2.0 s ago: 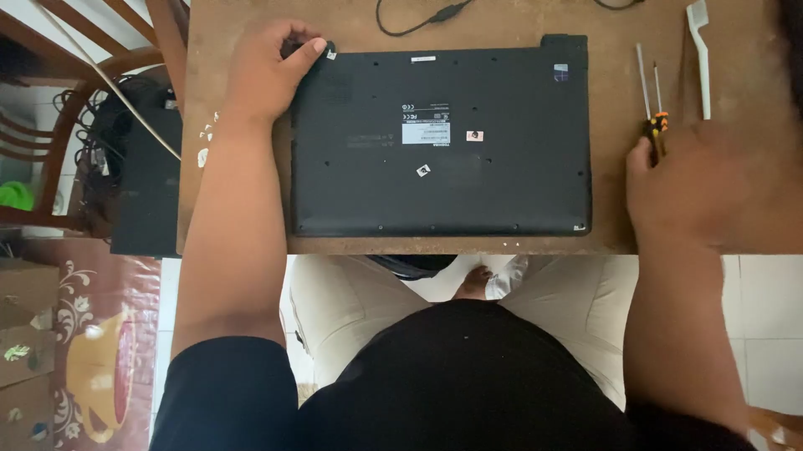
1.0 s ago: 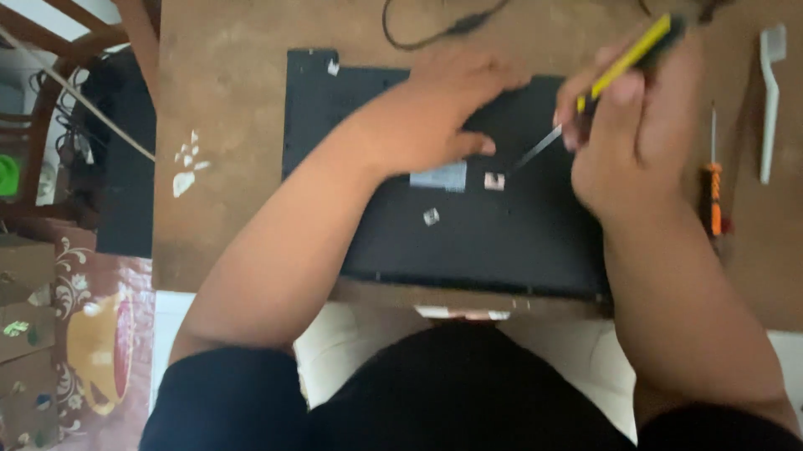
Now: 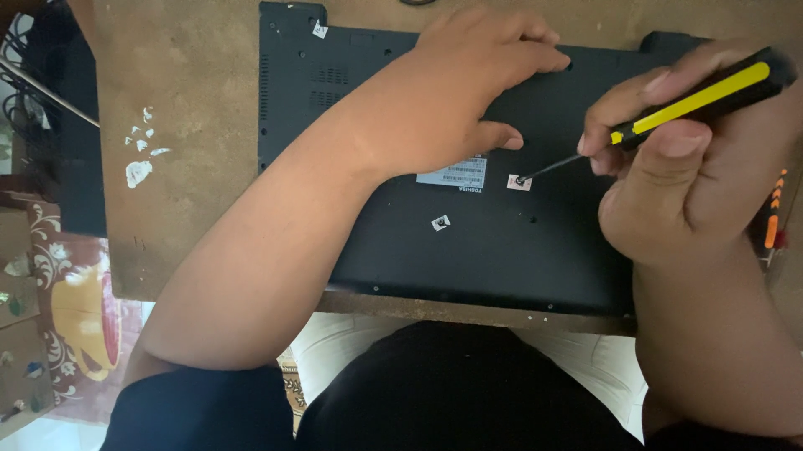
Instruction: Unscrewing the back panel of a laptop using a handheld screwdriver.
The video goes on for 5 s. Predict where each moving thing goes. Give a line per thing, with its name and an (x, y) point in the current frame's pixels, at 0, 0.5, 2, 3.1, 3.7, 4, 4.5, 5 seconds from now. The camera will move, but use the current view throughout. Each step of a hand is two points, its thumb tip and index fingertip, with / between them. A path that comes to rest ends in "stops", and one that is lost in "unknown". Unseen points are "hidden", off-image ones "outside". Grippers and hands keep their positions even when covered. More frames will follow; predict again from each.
yellow and black screwdriver: (634, 130) (633, 136) (633, 143) (606, 141) (610, 137) (596, 117) (607, 129) (626, 130)
left hand: (519, 138)/(562, 63) (519, 140)/(560, 62) (519, 133)/(559, 57) (551, 159)/(555, 175) (570, 180)/(533, 174) (567, 168)/(565, 167) (572, 169)/(576, 170) (570, 161)/(580, 165)
right hand: (662, 128)/(654, 83) (657, 139)/(646, 94) (675, 146)/(655, 105) (633, 168)/(704, 83) (628, 141)/(646, 105) (660, 144)/(667, 109) (650, 156)/(658, 121) (661, 160)/(707, 118)

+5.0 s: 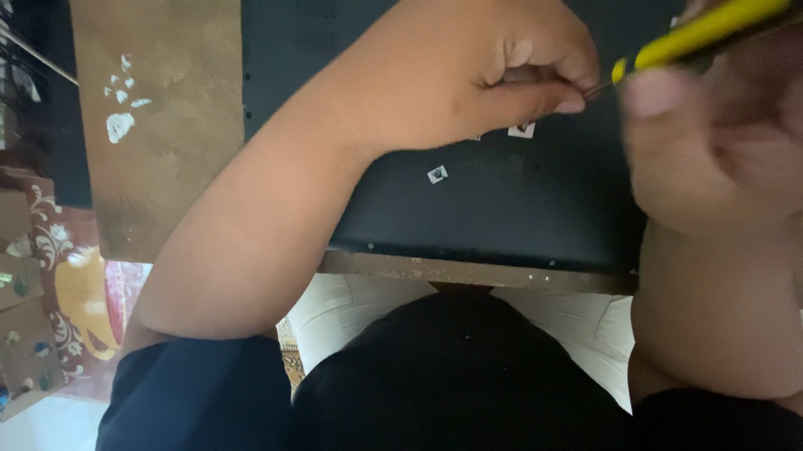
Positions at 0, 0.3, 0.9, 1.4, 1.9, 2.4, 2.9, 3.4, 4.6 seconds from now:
yellow and black screwdriver: (640, 63) (633, 54) (629, 65) (635, 19) outside (639, 60) (634, 63) (630, 66) (651, 68)
left hand: (578, 93)/(589, 101) (588, 110)/(580, 113) (591, 119)/(564, 112) (586, 85)/(577, 90) (568, 29)/(552, 37) (575, 111)/(558, 115) (576, 107)/(557, 117) (575, 107)/(561, 113) (594, 108)/(563, 113)
right hand: (676, 103)/(729, 45) (622, 50)/outside (617, 65)/outside (802, 31)/(750, 9) (550, 94)/(544, 90) (624, 59)/outside (636, 57)/outside (644, 61)/(662, 18) (669, 52)/(705, 22)

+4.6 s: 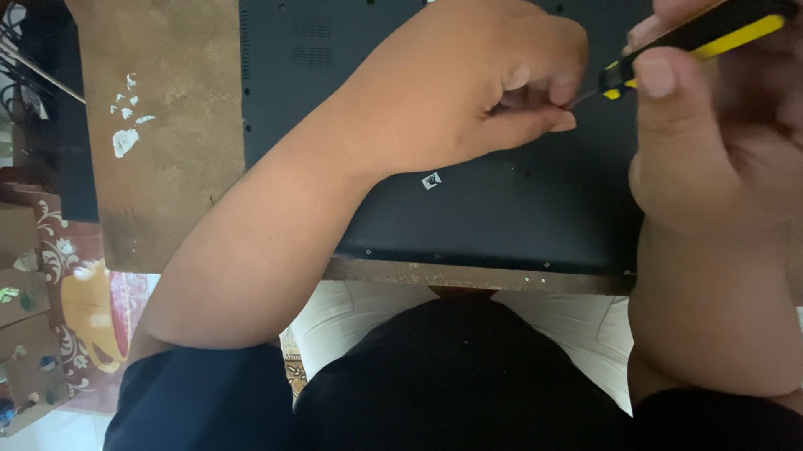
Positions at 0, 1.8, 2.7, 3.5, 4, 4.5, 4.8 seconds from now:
yellow and black screwdriver: (630, 73) outside hidden hidden outside (769, 150) (757, 149)
clear plastic tray: hidden hidden hidden hidden (765, 68) (631, 63) (612, 62)
left hand: (578, 112)/(549, 118) (508, 118)/(497, 114) (507, 115)/(489, 125) (471, 111)/(478, 139) (501, 114)/(482, 130) (497, 125)/(491, 130) (471, 113)/(484, 136)
right hand: (647, 57)/(678, 28) outside unknown

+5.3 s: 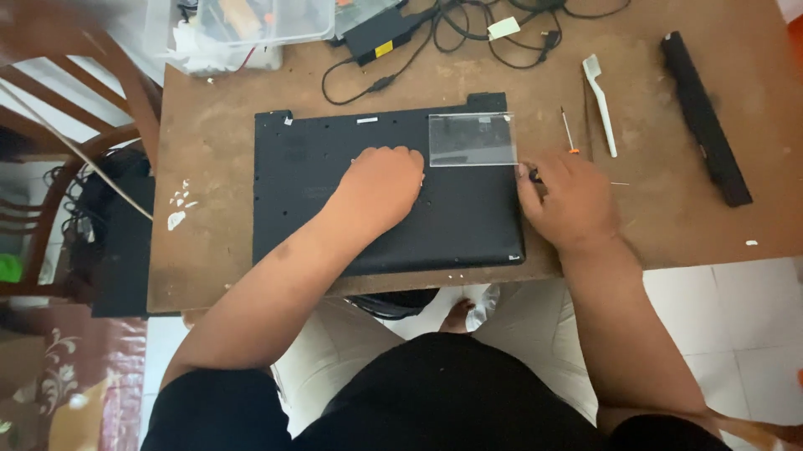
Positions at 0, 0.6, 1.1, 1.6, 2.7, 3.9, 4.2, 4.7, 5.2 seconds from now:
yellow and black screwdriver: (571, 180) (594, 237) (701, 301) (669, 84) (619, 90) (617, 75) stops
clear plastic tray: (472, 139) (542, 169) (639, 231) (565, 51) (531, 94) (523, 81) (528, 84) (527, 79) (523, 84)
black power adapter cable: (470, 28) (470, 28) (470, 28) (470, 28) (470, 28) (492, 10) (485, 11) (489, 9) (496, 8)
left hand: (391, 182)/(397, 187) (403, 161)/(389, 176) (410, 155)/(400, 170) (409, 155)/(399, 165) (523, 70)/(510, 84) (515, 39)/(508, 51) (483, 49)/(485, 59) (490, 46)/(503, 44) (475, 42)/(481, 49)
right hand: (525, 169)/(524, 167) (579, 218)/(578, 211) (694, 280)/(684, 270) (617, 79)/(608, 75) (564, 113)/(553, 118) (561, 99)/(557, 100) (563, 104)/(562, 105) (559, 99)/(551, 94) (558, 102)/(559, 107)

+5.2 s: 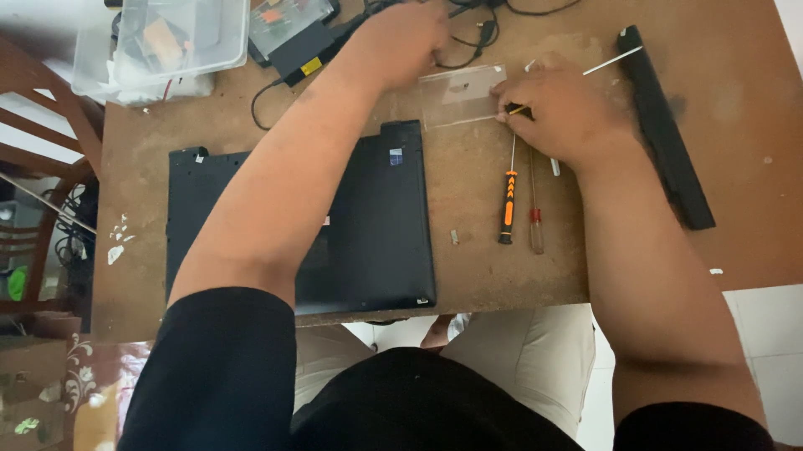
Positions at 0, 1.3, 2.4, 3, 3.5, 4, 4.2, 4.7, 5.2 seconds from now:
yellow and black screwdriver: (565, 83) hidden (360, 189) (296, 216) (311, 246) (354, 289) (339, 282) (307, 267) (271, 249)
clear plastic tray: (464, 96) (443, 109) stops
left hand: (417, 51)/(425, 58) (237, 271)/(227, 230) (235, 277)/(226, 242) (235, 274)/(229, 243) (233, 273)/(230, 243) (231, 274)/(229, 244) (233, 275)/(228, 244) (226, 269)/(213, 234) (200, 275)/(203, 231)

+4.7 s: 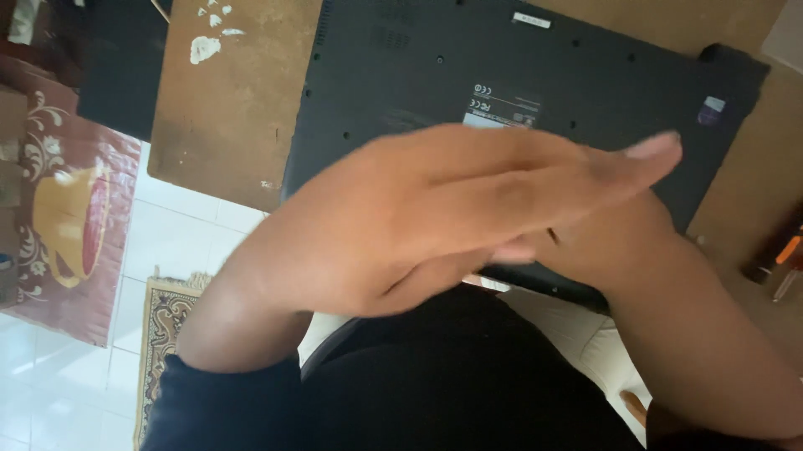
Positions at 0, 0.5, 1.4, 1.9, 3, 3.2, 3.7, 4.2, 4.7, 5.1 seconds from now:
yellow and black screwdriver: (540, 215) (538, 182) (496, 202) (533, 195) (542, 158) (529, 171) (511, 180) (512, 162) (529, 153) (481, 112)
left hand: (515, 210)/(611, 172) (594, 259)/(658, 179) (612, 232)/(575, 228) (626, 249)/(578, 217) (597, 249)/(614, 162) (549, 223)/(542, 200) (508, 226)/(521, 215) (500, 204)/(516, 200) (526, 197)/(498, 197) (511, 132)/(466, 130)
right hand: (502, 196)/(507, 189) (498, 191)/(493, 182) (504, 193)/(523, 203) (504, 188)/(532, 198) (506, 188)/(495, 189) (495, 193)/(518, 205) (488, 189)/(499, 178) (490, 185)/(506, 187) (503, 178)/(542, 201) (544, 159)/(522, 133)

